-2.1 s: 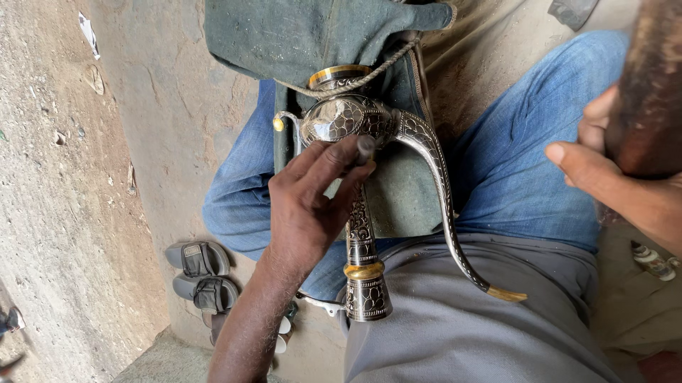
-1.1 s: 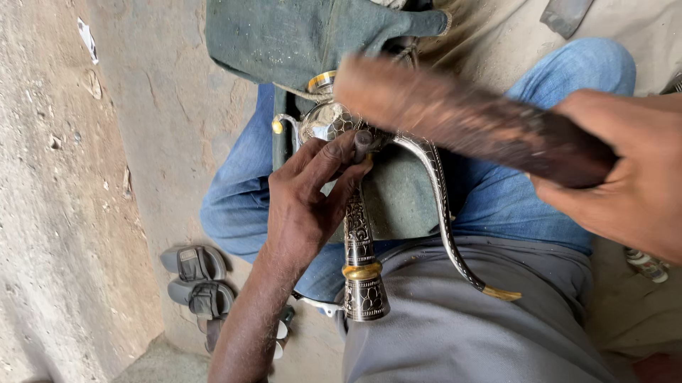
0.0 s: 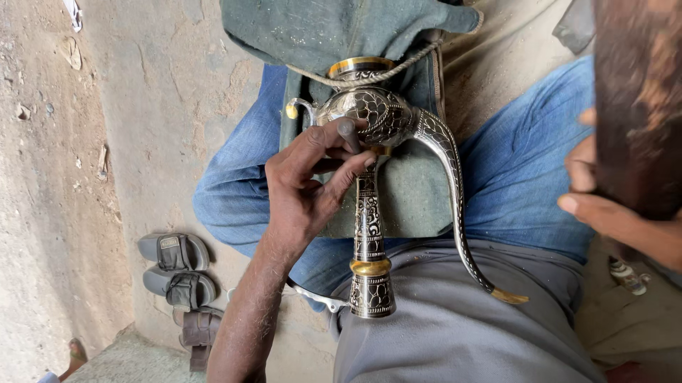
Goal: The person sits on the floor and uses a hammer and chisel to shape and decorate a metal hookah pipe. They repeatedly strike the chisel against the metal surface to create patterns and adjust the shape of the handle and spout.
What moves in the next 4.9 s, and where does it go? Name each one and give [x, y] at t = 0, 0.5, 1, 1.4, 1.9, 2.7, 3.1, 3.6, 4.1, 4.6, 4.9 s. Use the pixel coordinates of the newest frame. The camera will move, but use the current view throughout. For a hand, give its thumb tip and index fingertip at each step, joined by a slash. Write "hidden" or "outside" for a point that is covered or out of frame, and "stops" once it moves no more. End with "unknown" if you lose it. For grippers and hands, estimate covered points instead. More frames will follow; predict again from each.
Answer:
wooden mallet stick: [639, 106] [541, 117] [544, 122] [670, 15] [532, 72] [528, 55] outside outside [554, 56] outside [621, 17]
small steel chisel: [350, 136] [372, 135] [376, 140] [345, 127] [352, 125] [364, 122] [368, 118] [370, 117] [372, 124] [371, 119] [346, 134]
left hand: [370, 161]/[359, 123] [380, 165]/[370, 121] [381, 164]/[373, 117] [367, 156]/[350, 112] [373, 154]/[353, 126] [377, 155]/[356, 124] [383, 153]/[365, 106] [382, 152]/[366, 103] [384, 152]/[368, 105] [382, 154]/[369, 109] [369, 153]/[351, 119]
right hand: [550, 200]/[585, 186] [593, 165]/[623, 135] [606, 146]/[622, 101] [630, 120]/[638, 61] [666, 107]/[629, 34] [677, 73]/[628, 2] outside outside [665, 32]/outside [673, 27]/outside [673, 138]/[647, 121]

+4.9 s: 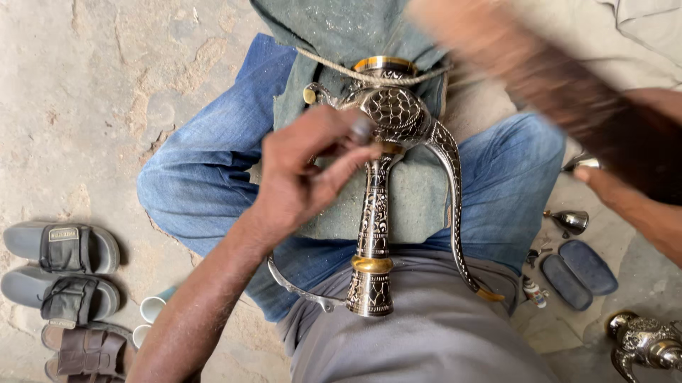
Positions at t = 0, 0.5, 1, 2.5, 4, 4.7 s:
wooden mallet stick: [554, 90] [537, 185] [499, 196] [526, 186] [570, 229] [529, 165]
small steel chisel: [361, 132] [421, 148] [418, 152] [425, 154] [429, 154] [406, 145]
left hand: [378, 154]/[371, 118] [406, 170]/[424, 137] [403, 172]/[423, 135] [410, 171]/[438, 138] [419, 175]/[442, 134] [394, 171]/[407, 134]
right hand: [579, 185]/[561, 170] [500, 238]/[514, 203] [483, 252]/[510, 233] [489, 247]/[512, 234] [508, 233]/[526, 223] [570, 211]/[571, 184]

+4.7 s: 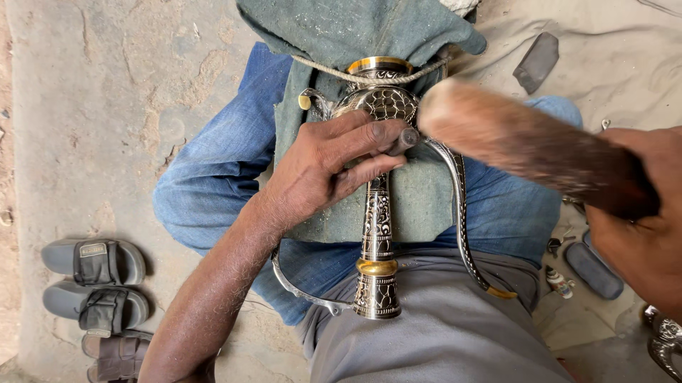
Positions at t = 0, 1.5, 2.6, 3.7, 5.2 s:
wooden mallet stick: [538, 149] [574, 140] [583, 148] [544, 139] [573, 120]
small steel chisel: [403, 141] [418, 141] [422, 147] [383, 147] [390, 144]
left hand: [394, 169]/[403, 131] [405, 169]/[422, 123] [407, 170]/[429, 129] [387, 171]/[381, 138] [391, 168]/[391, 139]
right hand: [586, 194]/[584, 166] [594, 195]/[605, 168] [595, 197]/[629, 139] [631, 171]/[616, 136] [660, 143]/[656, 115]

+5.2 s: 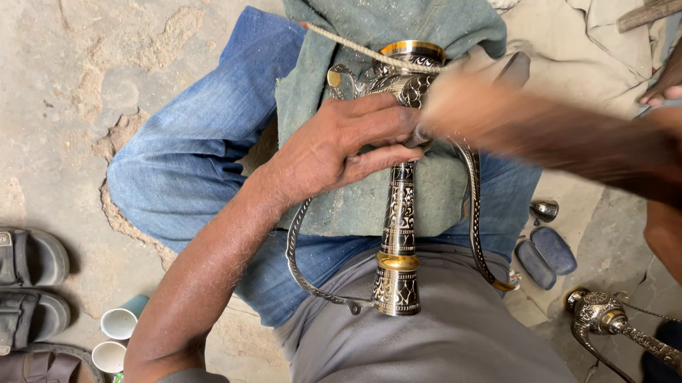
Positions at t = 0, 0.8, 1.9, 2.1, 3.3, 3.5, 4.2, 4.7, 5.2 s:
wooden mallet stick: [554, 133] [612, 120] outside [555, 143] [537, 188] [498, 181] [556, 181] [555, 178] [560, 167]
small steel chisel: [419, 135] [422, 138] [423, 142] [421, 144] [459, 154] [453, 156] [450, 151] [441, 142] [453, 148]
left hand: [415, 160]/[421, 130] [413, 163]/[426, 125] [412, 160]/[428, 124] [414, 162]/[427, 131] [442, 171]/[469, 141] [440, 169]/[462, 141] [435, 163]/[458, 139] [429, 165]/[448, 127] [435, 167]/[449, 133]
right hand: [625, 159]/[621, 136] [638, 172]/[636, 142] [640, 184]/[639, 139] [645, 186]/[647, 141] [488, 230]/[511, 206] [462, 225]/[482, 216] [502, 205]/[503, 209] [484, 228]/[504, 217] [507, 223]/[528, 220]

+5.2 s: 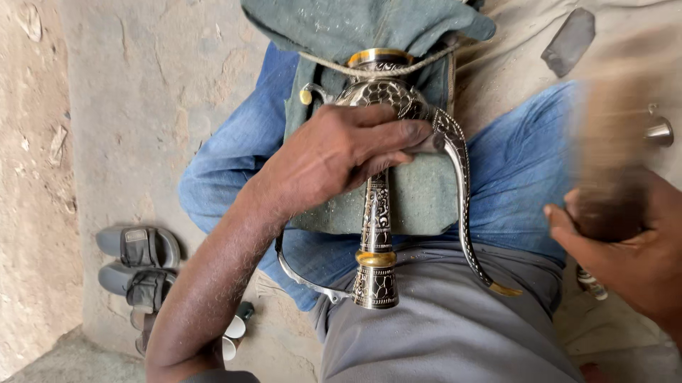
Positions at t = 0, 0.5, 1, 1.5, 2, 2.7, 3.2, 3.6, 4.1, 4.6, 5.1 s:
wooden mallet stick: [613, 144] [589, 139] [528, 175] [532, 145] [510, 154] [509, 155] [505, 187] [480, 178] [467, 189] [480, 176] [503, 174]
small steel chisel: [428, 143] [399, 136] [375, 150] [390, 138] [315, 208] [343, 166] [413, 143] stops
engraved metal hookah vessel with spout: [376, 181] [376, 181] [376, 181] [376, 181] [377, 174] [386, 178] [392, 183] stops
left hand: [409, 164]/[425, 128] [393, 159]/[406, 121] [386, 163]/[395, 135] [388, 160]/[393, 125] [333, 221]/[327, 203] [356, 184]/[353, 162] [404, 166]/[416, 134] [400, 166]/[419, 128] [400, 167]/[416, 131] [400, 166]/[421, 131] [392, 165]/[421, 132]
right hand: [544, 215]/[573, 211] [542, 212]/[566, 187] [577, 205]/[611, 184] [595, 199]/[623, 178] [463, 233]/[468, 223] [467, 231]/[474, 214] [480, 249]/[503, 232] [477, 241]/[510, 229] [486, 237]/[515, 224] [483, 237]/[507, 226] [481, 238]/[506, 219]

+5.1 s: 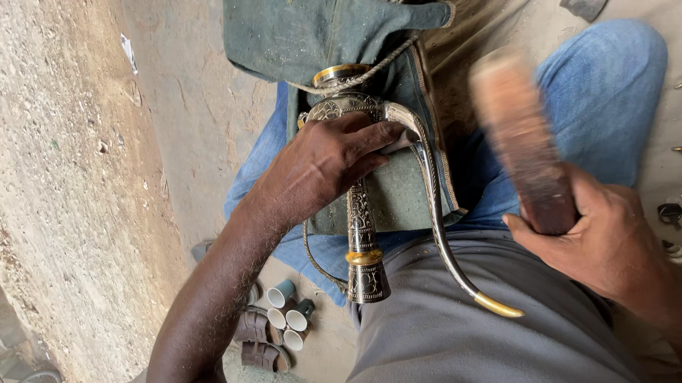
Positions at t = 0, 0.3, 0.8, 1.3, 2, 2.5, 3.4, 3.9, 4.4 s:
wooden mallet stick: [524, 147] [488, 169] [508, 161] [531, 157] [605, 143] [574, 143] [539, 176] [537, 171] [519, 142]
small steel chisel: [401, 140] [398, 144] [402, 143] [404, 146] [401, 141] [405, 145] [298, 165] [351, 205] [327, 201]
engraved metal hookah vessel with spout: [357, 186] [357, 186] [357, 186] [357, 186] [357, 186] [357, 186] [357, 186] [356, 171] [346, 179]
left hand: [382, 163]/[404, 125] [383, 162]/[406, 125] [382, 164]/[409, 129] [384, 165]/[408, 132] [391, 159]/[408, 128] [384, 162]/[408, 130] [318, 176]/[308, 161] [376, 219]/[345, 167] [360, 223]/[338, 169]
right hand: [509, 222]/[536, 197] [508, 226]/[535, 206] [510, 223]/[539, 205] [505, 218]/[534, 200] [513, 215]/[539, 211] [512, 216]/[535, 207] [531, 208]/[559, 158] [528, 174]/[531, 139] [502, 152]/[518, 129]

